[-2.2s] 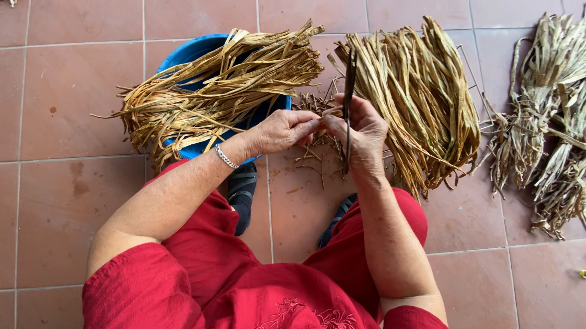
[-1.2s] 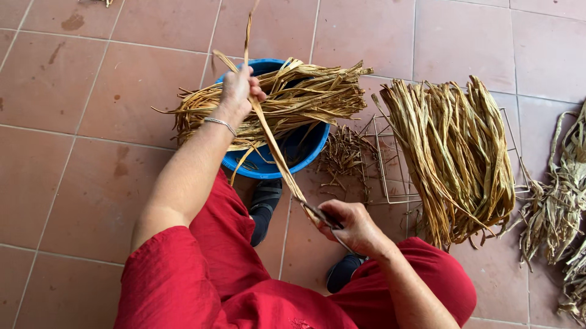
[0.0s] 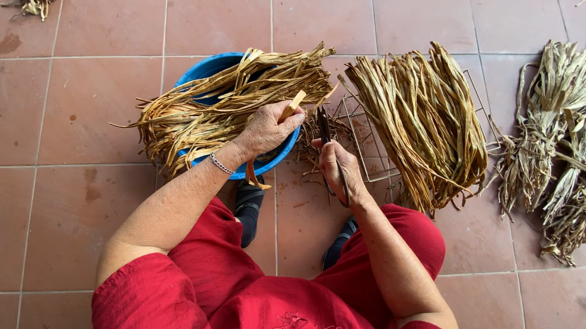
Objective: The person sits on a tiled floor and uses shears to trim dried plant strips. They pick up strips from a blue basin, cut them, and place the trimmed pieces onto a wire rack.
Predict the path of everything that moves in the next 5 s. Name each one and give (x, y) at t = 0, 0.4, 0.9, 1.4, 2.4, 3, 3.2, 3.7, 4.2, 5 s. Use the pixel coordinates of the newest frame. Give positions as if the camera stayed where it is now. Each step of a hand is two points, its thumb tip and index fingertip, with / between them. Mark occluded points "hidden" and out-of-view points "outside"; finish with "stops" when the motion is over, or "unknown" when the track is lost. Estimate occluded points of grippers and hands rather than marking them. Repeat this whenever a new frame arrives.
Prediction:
black metal shears: (329, 151) (329, 153) (320, 157) (324, 158) (340, 140) (346, 116) (400, 109) (506, 177) (548, 240) (444, 194)
small bunch of dried strips: (266, 135) (265, 136) (254, 131) (253, 134) (264, 138) (304, 129) (326, 120) (408, 149) (458, 179) hidden
left hand: (302, 117)/(299, 118) (301, 121)/(300, 122) (288, 98)/(296, 97) (284, 108)/(295, 105) (291, 117)/(306, 109) (319, 132)/(323, 98) (303, 141)/(308, 135) (308, 122)/(312, 119) (405, 98)/(400, 106) (325, 95)/(329, 99)
right hand: (327, 144)/(315, 143) (330, 146)/(316, 150) (331, 141)/(305, 147) (345, 142)/(307, 145) (324, 137)/(324, 129) (330, 117)/(338, 107) (380, 106)/(391, 96) (479, 163)/(499, 158) (531, 222)/(546, 222) (427, 190)/(443, 178)

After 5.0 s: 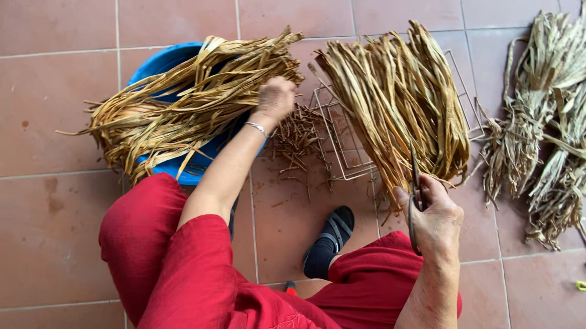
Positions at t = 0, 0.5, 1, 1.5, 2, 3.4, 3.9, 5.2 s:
black metal shears: (417, 194) (380, 172) (351, 148) (357, 123) (339, 123) (368, 122) (350, 130) (366, 130)
bunch of golden-brown dried strips: hidden (230, 93) (239, 54) (292, 118) (299, 109) (300, 137) (285, 112) (275, 90)
left hand: (293, 86)/(297, 89) (246, 90)/(243, 79) (247, 64)/(243, 56) (282, 135)/(285, 118) (290, 119)/(291, 118) (283, 127)/(279, 130) (238, 79)/(251, 83) (207, 52)/(221, 45)
right hand: (398, 190)/(416, 176) (362, 177)/(381, 157) (334, 146)/(346, 130) (331, 115)/(346, 101) (307, 128)/(322, 112) (342, 117)/(351, 109) (341, 117)/(337, 110) (356, 114)/(358, 110)

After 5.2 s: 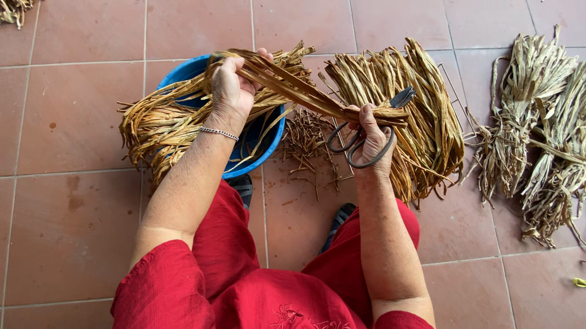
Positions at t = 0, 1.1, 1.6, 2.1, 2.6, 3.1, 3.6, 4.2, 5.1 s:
black metal shears: (375, 123) (344, 141) (329, 155) (350, 149) (346, 149) (369, 158) (328, 147) (311, 146) (299, 154)
bunch of golden-brown dried strips: (298, 90) (247, 106) (237, 106) (236, 118) (224, 137) (232, 129) (237, 130) (243, 134) (211, 114)
left hand: (241, 57)/(253, 52) (177, 39)/(179, 31) (178, 32)/(179, 22) (202, 37)/(212, 33) (261, 82)/(269, 73) (261, 84)/(266, 83) (270, 99)/(278, 98) (281, 112)/(286, 111) (232, 78)/(243, 79)
right hand: (367, 109)/(368, 106) (324, 141)/(329, 131) (307, 162)/(311, 148) (335, 148)/(343, 139) (333, 144)/(333, 133) (338, 176)/(366, 152) (311, 148)/(322, 127) (296, 145)/(302, 127) (313, 139)/(285, 147)

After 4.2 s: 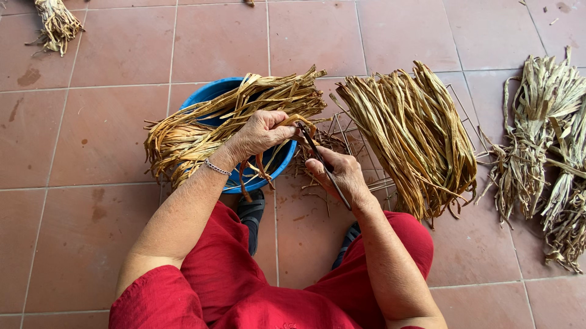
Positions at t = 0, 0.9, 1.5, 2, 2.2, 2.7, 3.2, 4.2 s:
black metal shears: (322, 163) (311, 170) (302, 168) (301, 164) (298, 163) (311, 158) (319, 157) (306, 168)
bunch of golden-brown dried strips: (258, 151) (230, 132) (230, 138) (230, 138) (229, 138) (225, 141) (221, 140) (217, 138)
left hand: (294, 131)/(298, 130) (250, 100)/(260, 101) (252, 107)/(258, 116) (250, 115)/(255, 125) (249, 115)/(255, 124) (247, 118)/(253, 127) (239, 111)/(246, 121) (228, 104)/(237, 114)
right hand: (308, 161)/(313, 144) (324, 156)/(297, 163) (322, 151)/(284, 158) (322, 145)/(283, 155) (323, 144)/(275, 160) (331, 140)/(291, 143) (332, 142)/(303, 149) (319, 146)/(292, 166)

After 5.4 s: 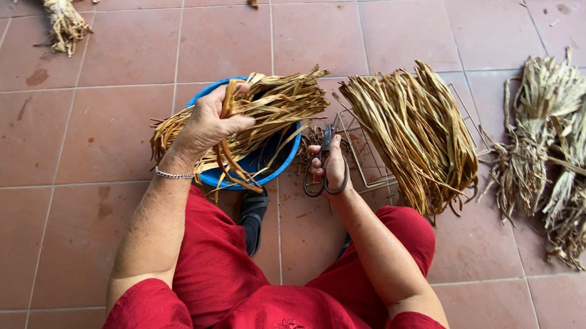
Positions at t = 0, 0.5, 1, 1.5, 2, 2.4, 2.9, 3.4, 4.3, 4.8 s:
black metal shears: (325, 158) (331, 204) (324, 241) (332, 239) (340, 237) (341, 223) (333, 219) (332, 221) (344, 148) (359, 133)
bunch of golden-brown dried strips: (223, 133) (270, 47) (439, 144) (433, 154) hidden hidden hidden hidden hidden hidden
bunch of broad dried strips: hidden hidden hidden hidden hidden hidden hidden (284, 130) (299, 116) (309, 139)
left hand: (244, 114)/(246, 95) (283, 22)/(283, 21) (453, 153)/(440, 151) (445, 182)/(471, 160) (329, 126)/(334, 125) (276, 120)/(279, 95) (280, 119)/(277, 113) (301, 138)/(293, 126) (306, 114)/(309, 114) (310, 145)/(318, 139)
right hand: (340, 136)/(312, 151) (337, 182)/(315, 196) (309, 241)/(329, 242) (322, 252)/(323, 229) (325, 244)/(341, 232) (325, 231)/(343, 222) (319, 227)/(337, 218) (319, 228)/(337, 218) (331, 142)/(334, 136) (346, 128)/(355, 123)

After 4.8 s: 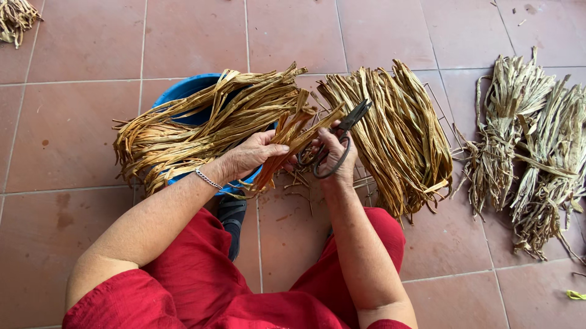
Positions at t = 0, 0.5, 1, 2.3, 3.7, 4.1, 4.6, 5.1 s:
black metal shears: (337, 135) (330, 132) (320, 136) (326, 134) (368, 126) (335, 135) (318, 202) (320, 206)
bunch of broad dried strips: (287, 142) (288, 148) (288, 153) (293, 156) (302, 147) (288, 155) (262, 153) (244, 141)
left hand: (287, 148)/(296, 141) (286, 146)/(293, 141) (287, 152)/(294, 149) (285, 160)/(288, 146) (278, 158)/(273, 133) (261, 146)/(300, 151) (244, 106)/(257, 107) (260, 95)/(265, 102)
right hand: (324, 130)/(333, 124) (308, 133)/(315, 126) (301, 137)/(307, 128) (306, 132)/(312, 126) (345, 120)/(351, 115) (312, 146)/(314, 129) (303, 220)/(296, 205) (306, 221)/(292, 190)

